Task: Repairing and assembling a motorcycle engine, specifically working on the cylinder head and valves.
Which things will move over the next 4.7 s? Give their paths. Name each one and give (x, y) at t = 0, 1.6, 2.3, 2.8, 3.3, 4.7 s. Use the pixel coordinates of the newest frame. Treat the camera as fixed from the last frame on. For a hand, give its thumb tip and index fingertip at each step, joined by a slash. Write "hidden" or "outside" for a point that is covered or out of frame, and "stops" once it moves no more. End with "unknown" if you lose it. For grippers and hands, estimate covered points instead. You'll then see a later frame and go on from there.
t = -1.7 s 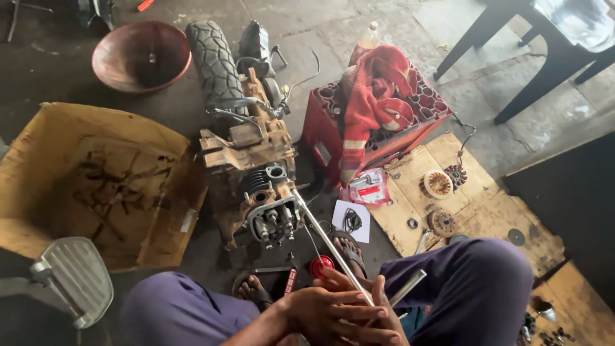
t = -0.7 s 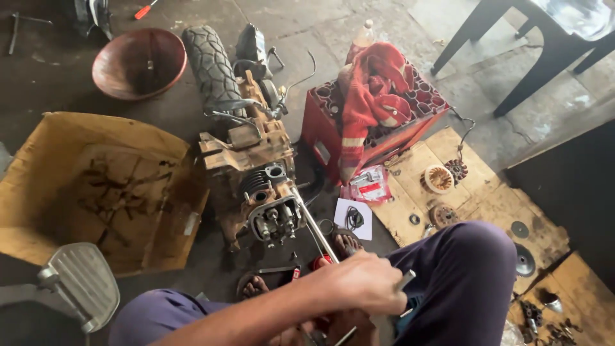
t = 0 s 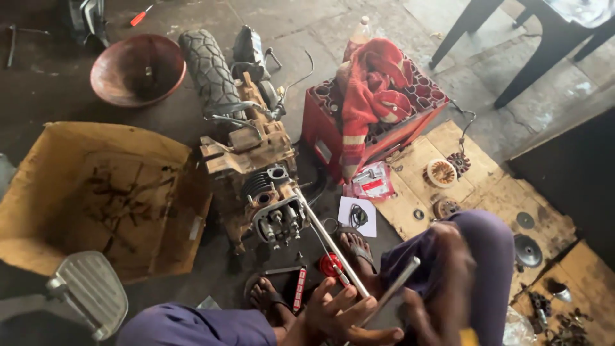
chrome T-handle socket wrench: (344, 263) (345, 253) (341, 250) stops
left hand: (376, 313)/(396, 331) (382, 318)/(410, 325) (394, 308)/(400, 304) (409, 296)/(402, 272) (372, 316)/(389, 316) (404, 308)/(404, 272)

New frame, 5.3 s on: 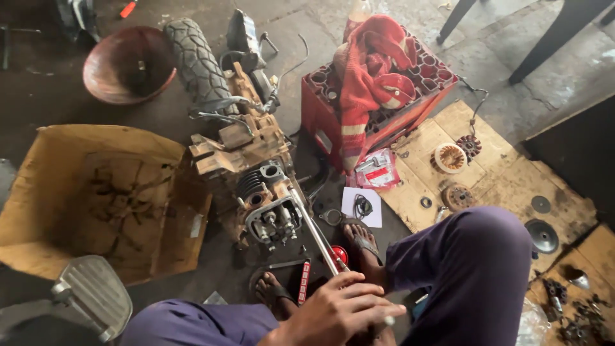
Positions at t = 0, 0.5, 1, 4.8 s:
left hand: (372, 320)/(398, 306) (370, 337)/(392, 304) (403, 318)/(382, 312) (418, 340)/(391, 331)
right hand: (350, 310)/(350, 284) (373, 334)/(365, 304) (402, 295)/(375, 292) unknown

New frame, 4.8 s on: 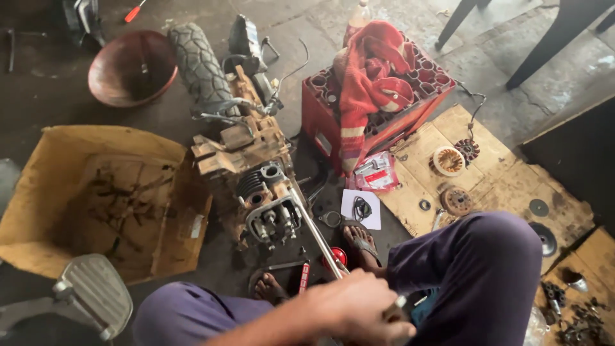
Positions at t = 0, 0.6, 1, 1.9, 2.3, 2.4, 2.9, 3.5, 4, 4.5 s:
chrome T-handle socket wrench: (333, 266) (334, 257) (323, 250) (329, 256) (332, 255) stops
left hand: (406, 335)/(381, 327) (394, 311)/(398, 308) (383, 308)/(366, 305) (315, 232)/(309, 222) (322, 238)/(335, 245) (322, 237)/(335, 245) (323, 238)/(336, 237) (329, 235)/(337, 234) (321, 232)/(331, 227) (323, 230)/(328, 224)

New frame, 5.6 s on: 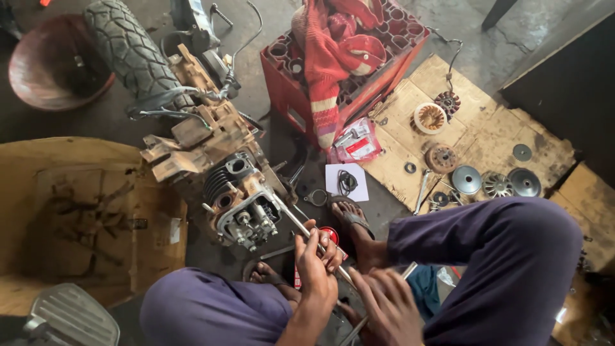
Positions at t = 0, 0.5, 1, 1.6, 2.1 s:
chrome T-handle socket wrench: (326, 254) (330, 263) (331, 254) (316, 252) (326, 267)
left hand: (312, 230)/(315, 223) (312, 232)/(316, 224) (309, 226)/(328, 218) (289, 212)/(307, 209) (295, 218)/(311, 214)

